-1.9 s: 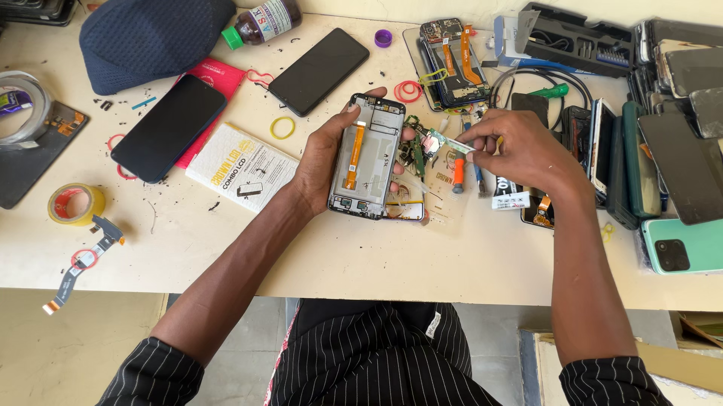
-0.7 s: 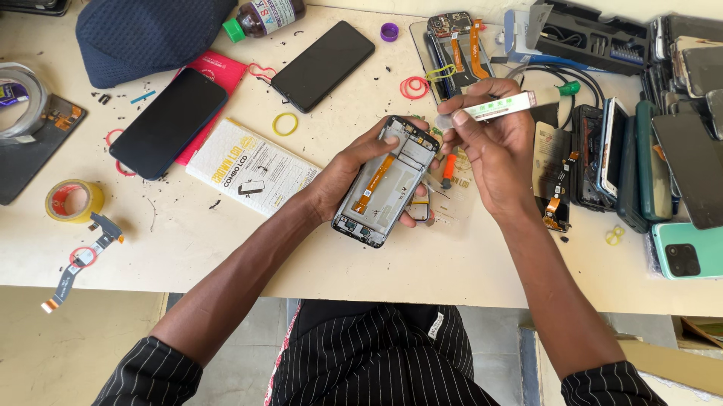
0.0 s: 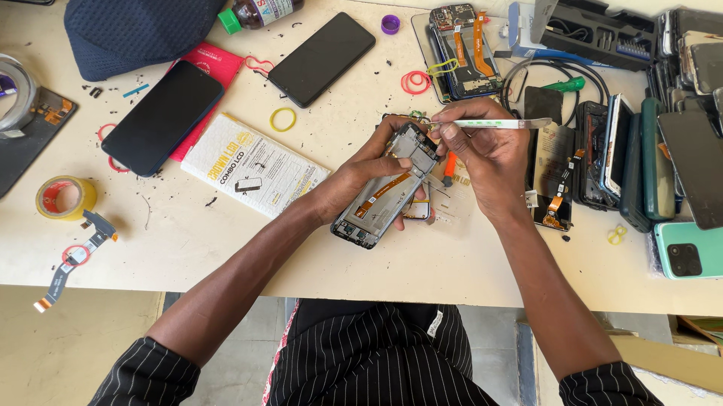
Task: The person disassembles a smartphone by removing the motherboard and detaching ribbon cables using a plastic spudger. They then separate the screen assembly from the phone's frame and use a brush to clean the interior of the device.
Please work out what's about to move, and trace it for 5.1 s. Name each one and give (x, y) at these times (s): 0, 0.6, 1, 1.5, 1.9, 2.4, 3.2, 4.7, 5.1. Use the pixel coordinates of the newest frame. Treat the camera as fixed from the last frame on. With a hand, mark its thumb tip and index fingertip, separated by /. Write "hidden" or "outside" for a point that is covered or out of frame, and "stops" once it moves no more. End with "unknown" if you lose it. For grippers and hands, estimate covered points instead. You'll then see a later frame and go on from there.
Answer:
smartphone frame with orange ribbon cable: (385, 186) (391, 156) (366, 118) (348, 102) (355, 108) (355, 111) (359, 118) (366, 113) (367, 118)
flat metal pry tool with white and green label: (491, 124) (504, 120) (476, 132) (491, 129) (479, 128) (473, 141) (463, 156) (472, 151) (473, 149)
left hand: (409, 165)/(420, 128) (323, 80)/(416, 129) (409, 156)/(403, 138) (401, 150)/(397, 125) (407, 163)/(401, 135) (407, 162)/(400, 137) (408, 164)/(397, 141) (408, 168)/(395, 137) (407, 171)/(395, 139)
right hand: (444, 128)/(446, 117) (453, 119)/(455, 115) (435, 126)/(432, 126) (446, 133)/(449, 113) (434, 143)/(441, 123) (430, 146)/(438, 128) (427, 149)/(433, 140) (428, 157)/(437, 145) (427, 161)/(435, 147)

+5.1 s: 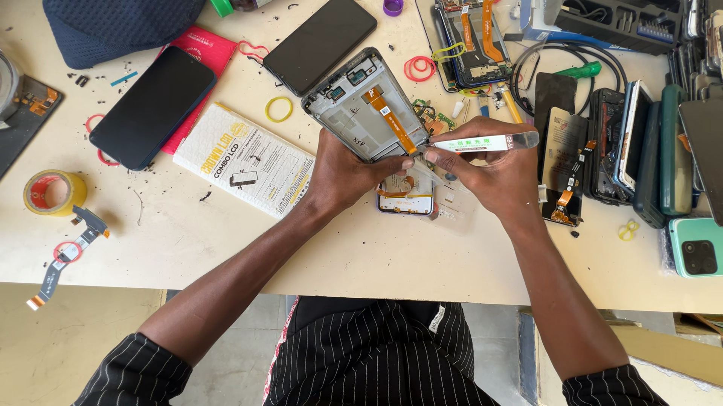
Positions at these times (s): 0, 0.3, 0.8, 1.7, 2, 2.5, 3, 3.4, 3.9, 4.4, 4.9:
right hand: (430, 155)/(439, 140) (430, 156)/(441, 141) (430, 161)/(451, 146) (426, 166)/(445, 148) (427, 167)/(446, 148) stops

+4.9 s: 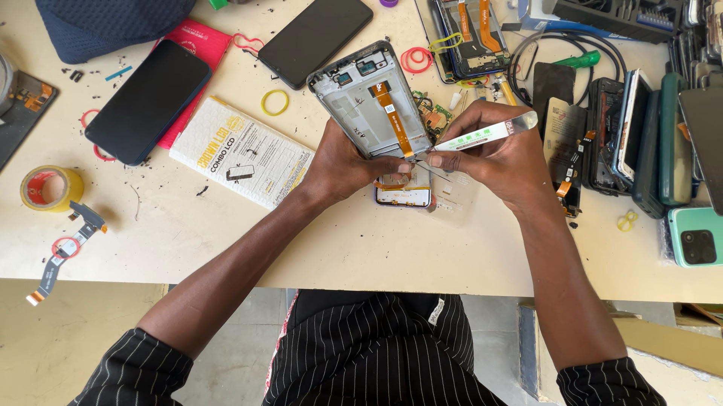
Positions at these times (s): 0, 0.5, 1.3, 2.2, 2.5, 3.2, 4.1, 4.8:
smartphone frame with orange ribbon cable: (371, 103) (369, 104) (369, 105) (367, 100) (364, 96) (357, 89) (356, 83) (365, 94)
flat metal pry tool with white and green label: (479, 136) (481, 136) (481, 138) (488, 153) (486, 159) (493, 148) (484, 137) (489, 161)
left hand: (408, 170)/(399, 127) (409, 170)/(398, 126) (409, 172)/(393, 121) (413, 165)/(400, 122) (414, 164)/(407, 127) (411, 159)/(403, 124) (415, 156)/(405, 120) (407, 136)/(396, 106)
right hand: (431, 164)/(449, 143) (432, 162)/(449, 144) (433, 165)/(450, 145) (438, 161)/(454, 147) (440, 162)/(454, 148) (444, 150)/(458, 138) (431, 149)/(435, 137) (431, 156)/(439, 147)

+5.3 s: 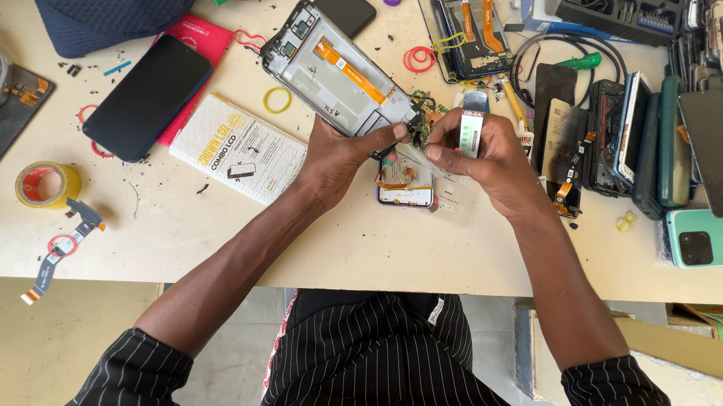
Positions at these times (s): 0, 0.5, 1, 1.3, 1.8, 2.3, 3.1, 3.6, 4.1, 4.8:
smartphone frame with orange ribbon cable: (340, 78) (322, 79) (331, 84) (337, 84) (368, 90) (393, 111) (391, 168) (390, 160) (394, 172) (391, 171)
flat metal pry tool with white and green label: (471, 129) (471, 124) (461, 134) (476, 124) (492, 118) (535, 106) (521, 107) (528, 110) (499, 109) (478, 118)
left hand: (402, 131)/(392, 104) (379, 107)/(364, 89) (388, 120)/(378, 101) (390, 124)/(374, 100) (409, 137)/(382, 92) (268, 79)/(423, 84) (372, 101)/(441, 117) (377, 96)/(435, 91) (413, 157)/(444, 116) (418, 151)/(439, 112)
right hand: (429, 157)/(435, 145) (429, 144)/(435, 138) (426, 154)/(432, 143) (432, 139)/(434, 127) (443, 137)/(439, 118) (477, 110)/(474, 102) (478, 100)/(465, 90) (546, 91)/(500, 103) (497, 104)/(474, 102) (449, 129)/(461, 106)

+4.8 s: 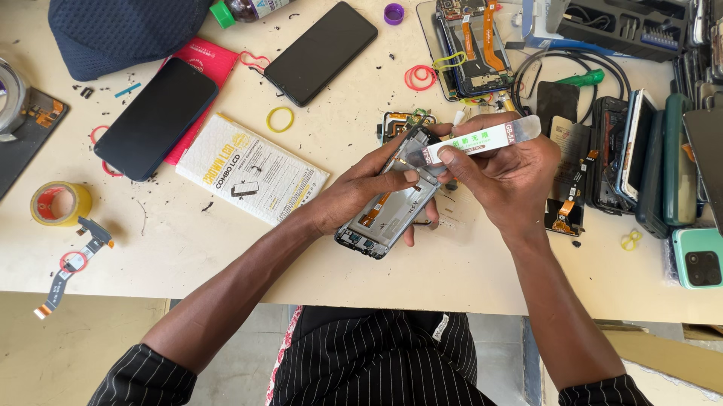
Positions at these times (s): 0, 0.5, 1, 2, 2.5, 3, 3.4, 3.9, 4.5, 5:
left hand: (417, 176)/(438, 135) (416, 173)/(434, 138) (416, 168)/(432, 138) (417, 170)/(432, 139) (415, 168)/(432, 140) (417, 168)/(434, 147) (417, 171)/(437, 132) (418, 172)/(438, 128) (420, 169)/(443, 124) (394, 211)/(429, 126)
right hand: (448, 153)/(459, 130) (445, 152)/(453, 128) (447, 151)/(455, 127) (445, 151)/(451, 129) (444, 153)/(450, 130) (442, 152)/(448, 131) (441, 154)/(444, 136) (440, 153)/(445, 138) (446, 148)/(454, 132) (463, 136)/(464, 126)

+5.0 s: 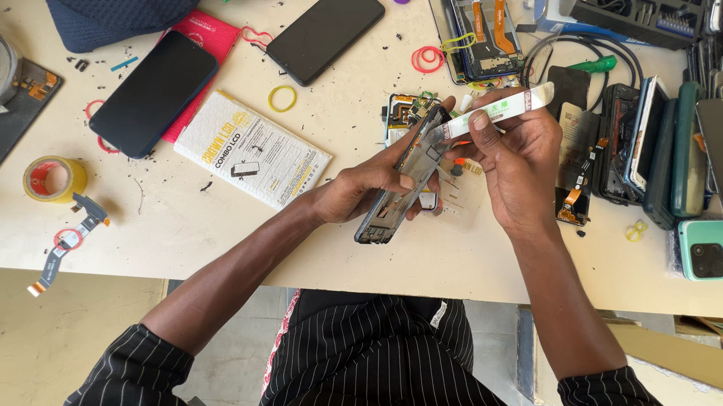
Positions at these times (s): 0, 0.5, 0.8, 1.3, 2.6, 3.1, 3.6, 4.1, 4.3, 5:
smartphone frame with orange ribbon cable: (402, 175) (403, 170) (391, 142) (362, 150) (363, 168) (377, 173) (376, 155) (378, 149) stops
flat metal pry tool with white and green label: (491, 113) (492, 112) (527, 87) (416, 182) (420, 197) (420, 197) (420, 197) hidden hidden hidden
left hand: (403, 192)/(441, 105) (391, 189)/(436, 100) (383, 147)/(427, 88) (342, 91)/(391, 76) (338, 104)/(408, 83) (355, 108)/(415, 89) (346, 86)/(406, 64) (344, 85)/(400, 66) (336, 85)/(392, 65) (332, 79)/(397, 68)
right hand: (477, 116)/(479, 105) (477, 115)/(476, 103) (514, 91)/(512, 81) (417, 160)/(428, 169) (475, 149)/(475, 132) (447, 118)/(438, 106) (419, 116)/(421, 85) (363, 184)/(376, 164) (361, 192)/(369, 177) (367, 204)/(370, 197)

